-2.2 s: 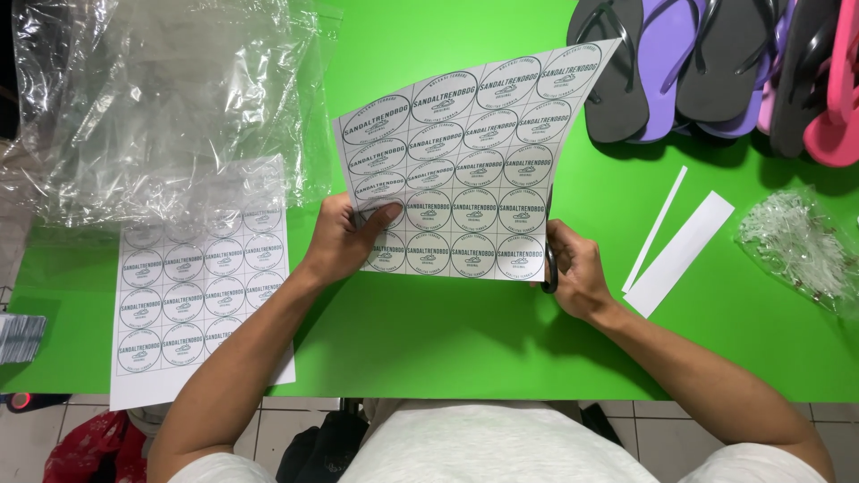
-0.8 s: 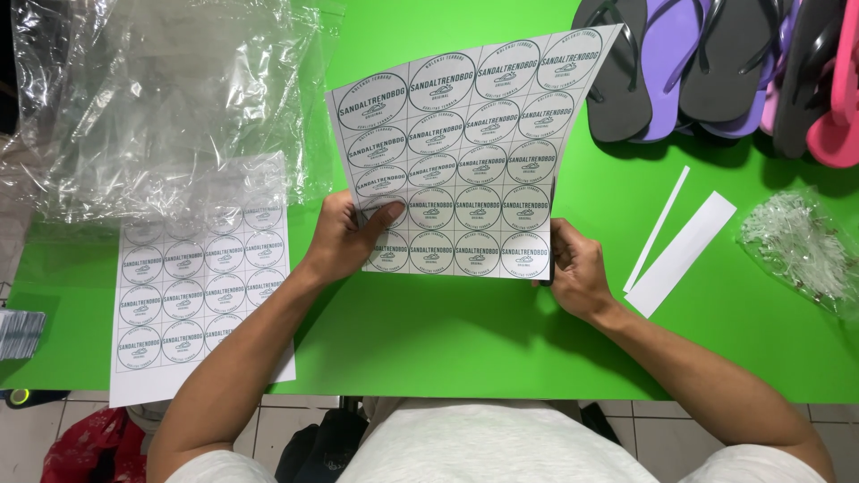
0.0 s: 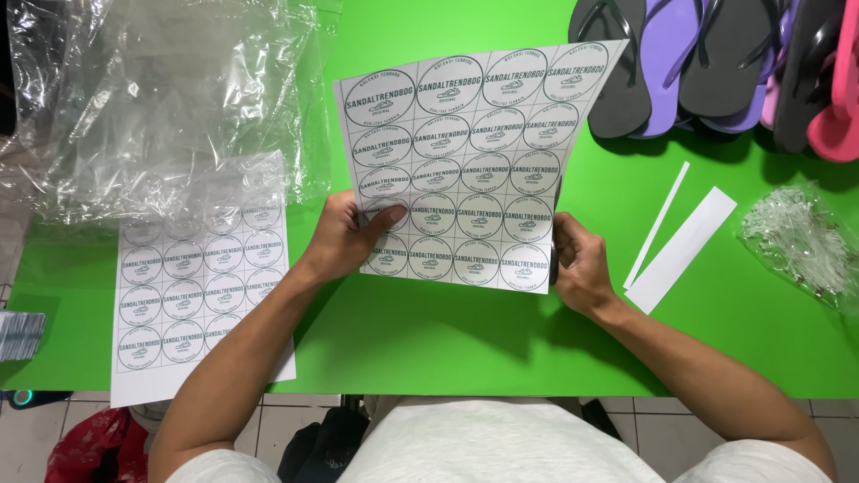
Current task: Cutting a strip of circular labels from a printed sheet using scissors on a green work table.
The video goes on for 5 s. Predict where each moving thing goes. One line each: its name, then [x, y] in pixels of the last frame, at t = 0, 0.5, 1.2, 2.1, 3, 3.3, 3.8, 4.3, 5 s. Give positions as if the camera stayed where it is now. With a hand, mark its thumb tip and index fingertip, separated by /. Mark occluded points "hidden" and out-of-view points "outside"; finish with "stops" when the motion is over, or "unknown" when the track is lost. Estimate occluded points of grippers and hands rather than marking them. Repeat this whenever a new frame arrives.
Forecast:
printed sheet of circular labels: [463, 169] [466, 174] [465, 172] [446, 181] [453, 196] stops

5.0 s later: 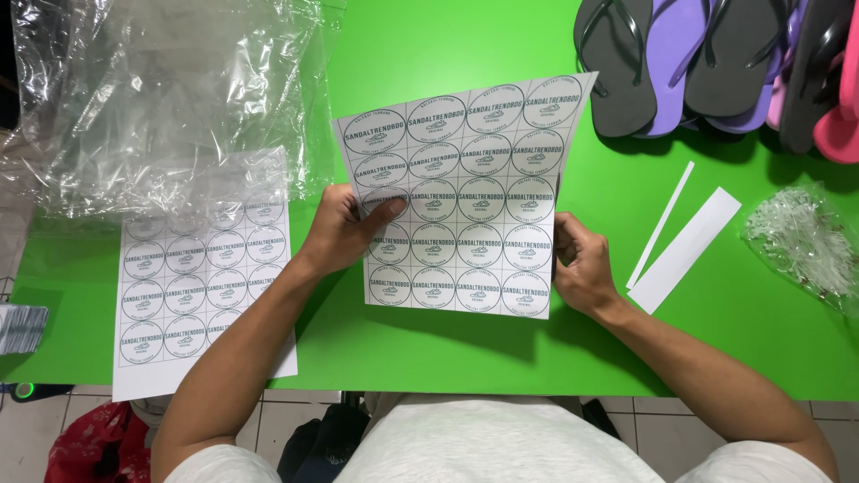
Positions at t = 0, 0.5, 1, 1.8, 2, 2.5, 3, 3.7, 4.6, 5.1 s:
printed sheet of circular labels: [459, 199] [463, 209] [462, 208] [467, 218] [467, 217] [466, 216] [465, 215] [456, 236] [463, 243] [463, 241]
left hand: [397, 207]/[394, 217] [407, 210]/[398, 225] [404, 211]/[397, 225] [414, 211]/[407, 223] [417, 209]/[408, 223] [419, 207]/[410, 220] [418, 212]/[417, 217] [401, 213]/[400, 217] [416, 215]/[422, 210] [414, 215]/[420, 209]

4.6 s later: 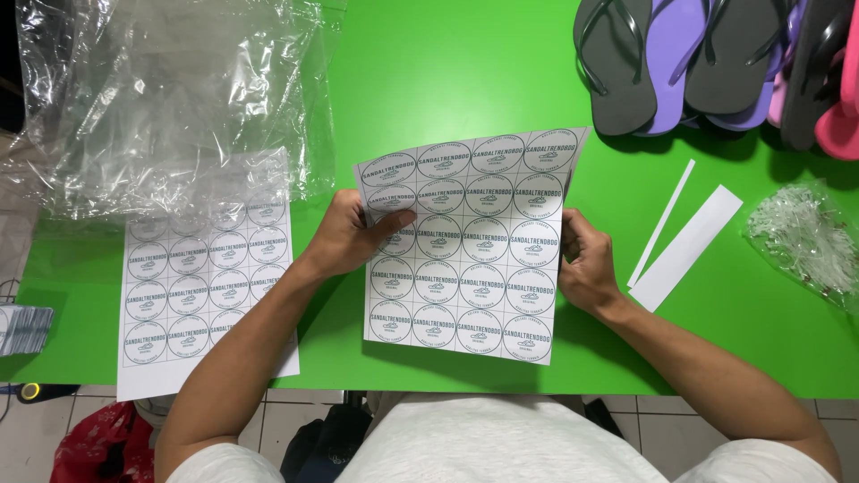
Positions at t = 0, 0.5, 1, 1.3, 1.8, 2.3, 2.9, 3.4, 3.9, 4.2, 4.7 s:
printed sheet of circular labels: [463, 241] [463, 239] [458, 242] [460, 261] [460, 260] [461, 256] [462, 269] [461, 277] [462, 272] [460, 274] [459, 282]
left hand: [416, 214]/[422, 209] [414, 214]/[420, 208] [407, 210]/[408, 216] [412, 217]/[409, 225] [415, 215]/[415, 218] [415, 214]/[414, 219] [415, 223]/[427, 209] [414, 227]/[429, 214] stops

